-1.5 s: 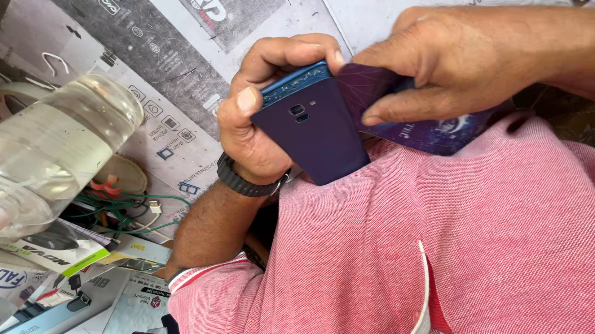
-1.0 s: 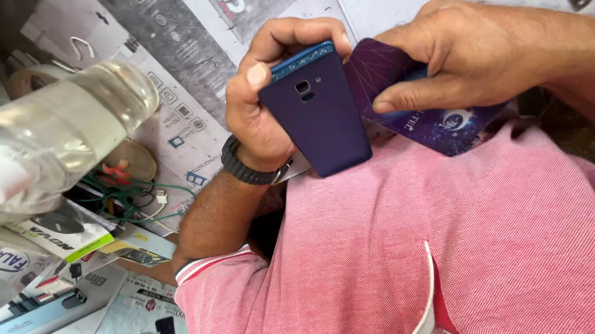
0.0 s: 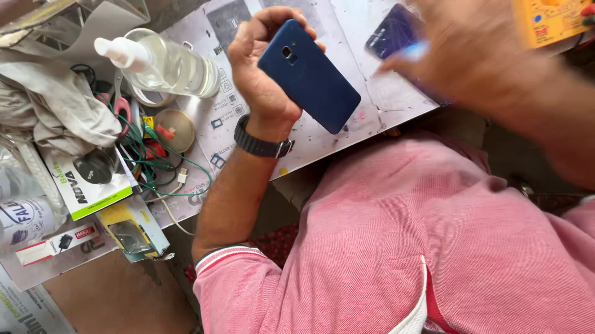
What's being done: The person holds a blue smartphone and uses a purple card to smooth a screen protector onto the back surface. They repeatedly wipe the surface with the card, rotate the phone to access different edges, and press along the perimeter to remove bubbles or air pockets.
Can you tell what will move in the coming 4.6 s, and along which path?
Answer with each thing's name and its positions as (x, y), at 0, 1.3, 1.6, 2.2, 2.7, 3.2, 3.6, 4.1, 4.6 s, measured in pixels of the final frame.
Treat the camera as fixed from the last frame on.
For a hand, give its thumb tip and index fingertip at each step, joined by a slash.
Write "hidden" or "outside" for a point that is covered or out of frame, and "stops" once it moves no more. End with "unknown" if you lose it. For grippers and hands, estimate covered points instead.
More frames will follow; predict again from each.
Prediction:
blue smartphone: (310, 77) (332, 84) (333, 98) (317, 41) (338, 64) (345, 55) (349, 41) (349, 43) (351, 38)
purple printed card: (409, 48) (455, 79) stops
left hand: (237, 27)/(285, 15) (373, 183)/(346, 151) (373, 176)/(321, 135) (260, 4)/outside (311, 15)/outside (340, 17)/outside (332, 10)/outside (328, 9)/outside (351, 32)/outside
right hand: (378, 82)/(403, 10) (349, 83)/(316, 55) (347, 87)/(314, 63) (337, 111)/(329, 18) (329, 81)/outside (341, 67)/outside (347, 58)/(347, 0) (358, 75)/(361, 39) (361, 75)/(364, 41)

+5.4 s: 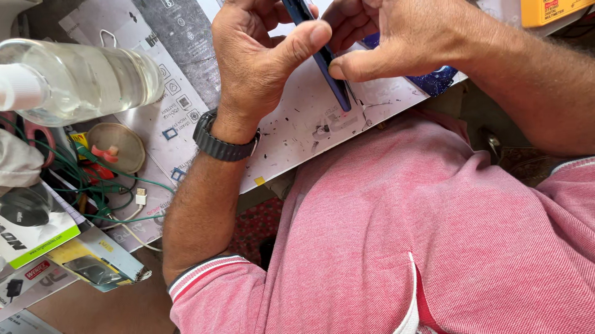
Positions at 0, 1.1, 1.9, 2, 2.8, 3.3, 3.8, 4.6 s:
blue smartphone: (318, 48) (279, 22) (353, 85) (354, 84) (357, 82) (358, 89) (354, 91) (356, 100)
left hand: (321, 32)/outside (267, 51)/outside (358, 147)/(359, 41) (359, 143)/(359, 40) (352, 128)/(358, 47) (357, 131)/(373, 99) (352, 135)/(366, 104) (357, 147)/(380, 89)
right hand: (341, 76)/(324, 35) (331, 107)/outside (361, 138)/(380, 29) (366, 142)/(381, 27) (358, 133)/(377, 28) (360, 139)/(384, 40) (356, 142)/(381, 45) (358, 148)/(376, 54)

